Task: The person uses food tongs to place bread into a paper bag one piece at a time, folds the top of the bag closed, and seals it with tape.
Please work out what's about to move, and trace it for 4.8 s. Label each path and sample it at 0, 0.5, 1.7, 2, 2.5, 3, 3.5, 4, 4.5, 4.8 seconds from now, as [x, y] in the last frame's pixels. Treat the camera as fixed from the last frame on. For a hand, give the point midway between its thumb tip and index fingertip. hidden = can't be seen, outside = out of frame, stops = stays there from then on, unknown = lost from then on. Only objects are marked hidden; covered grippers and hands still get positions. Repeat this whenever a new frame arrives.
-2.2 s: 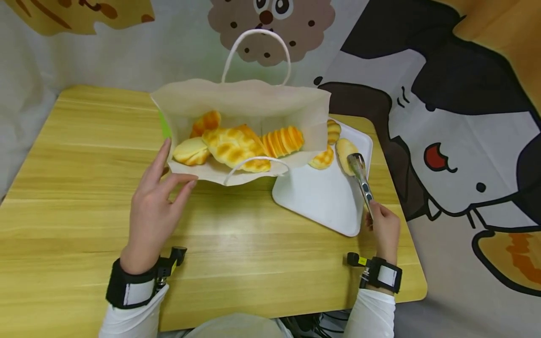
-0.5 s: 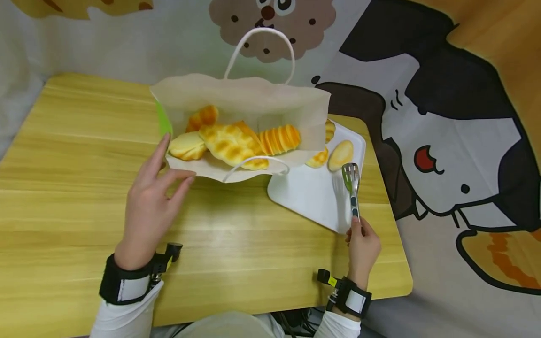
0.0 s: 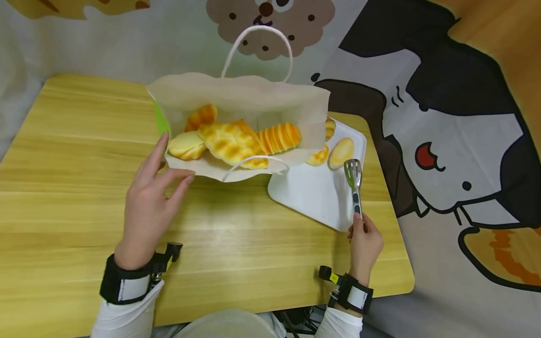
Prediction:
metal food tongs: [356, 189] [352, 183] [352, 179] [359, 178] [369, 174] [373, 174] [349, 174] [318, 149] [310, 145] [312, 148]
pale oval bread: [341, 153] [341, 153] [343, 152] [354, 144] [366, 130] [365, 114] [304, 124] [268, 119] [269, 141] [269, 141]
right hand: [361, 214] [358, 205] [359, 196] [366, 199] [374, 200] [380, 201] [369, 195] [347, 166] [336, 163] [337, 166]

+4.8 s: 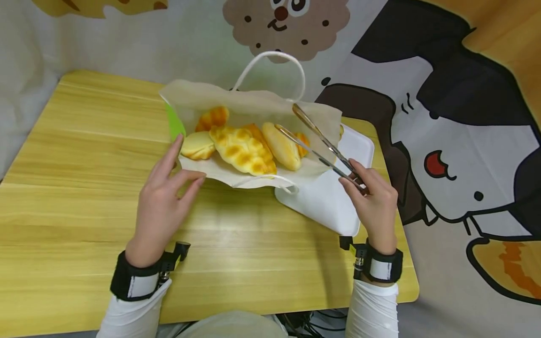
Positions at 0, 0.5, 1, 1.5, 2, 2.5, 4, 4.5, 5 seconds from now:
metal food tongs: [324, 152] [340, 154] [379, 162] [370, 171] [360, 179] [349, 184] [337, 183] [343, 184] [352, 187]
right hand: [349, 171] [363, 180] [390, 193] [377, 202] [367, 211] [358, 211] [344, 200] [349, 208] [356, 212]

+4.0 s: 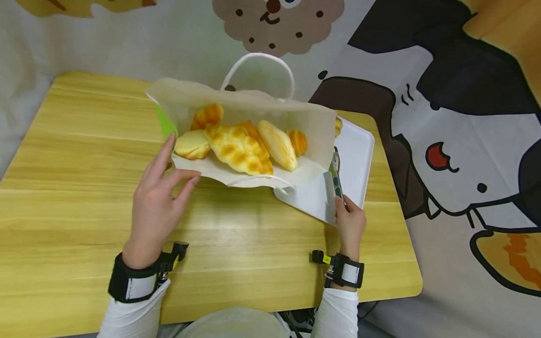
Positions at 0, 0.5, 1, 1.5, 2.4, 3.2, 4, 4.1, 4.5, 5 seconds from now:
metal food tongs: [336, 179] [342, 181] [352, 184] [369, 180] [390, 177] [368, 175] [376, 179] [376, 179] [384, 180] [412, 180]
round crosshatched bun: hidden [335, 151] [338, 154] [350, 143] [356, 123] [336, 136] [346, 137] [347, 139] [353, 137] [373, 124]
right hand: [344, 196] [349, 205] [356, 208] [370, 211] [390, 216] [373, 211] [379, 212] [380, 213] [387, 214] [409, 220]

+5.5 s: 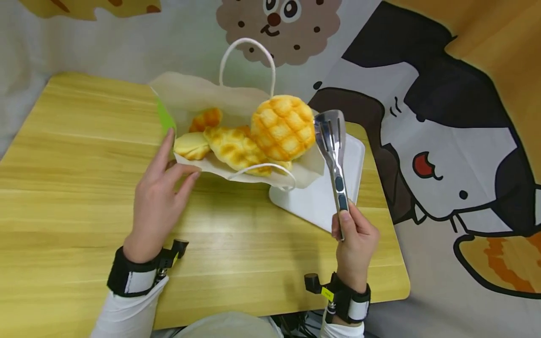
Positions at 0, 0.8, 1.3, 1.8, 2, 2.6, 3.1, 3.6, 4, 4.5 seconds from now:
green paper bag: [239, 131] [239, 123] [241, 123] [244, 115] [243, 113] [244, 106] stops
metal food tongs: [336, 170] [276, 156] [276, 136] [302, 162] [319, 170] [363, 176] [356, 187] [346, 192] [335, 179] [333, 165]
round crosshatched bun: [283, 128] [226, 134] [212, 118] stops
left hand: [198, 173] [195, 166] [195, 164] [195, 156] [194, 152] [192, 142] [190, 144] stops
right hand: [347, 208] [298, 194] [293, 176] [319, 199] [331, 207] [363, 211] [362, 211] [354, 211] [342, 195] [337, 187]

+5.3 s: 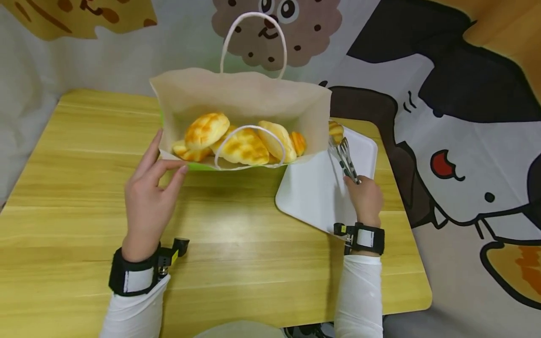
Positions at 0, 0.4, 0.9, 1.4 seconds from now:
metal food tongs: [346, 161] [352, 158] [354, 150] [353, 153]
right hand: [353, 180] [363, 173] [370, 165] [368, 167]

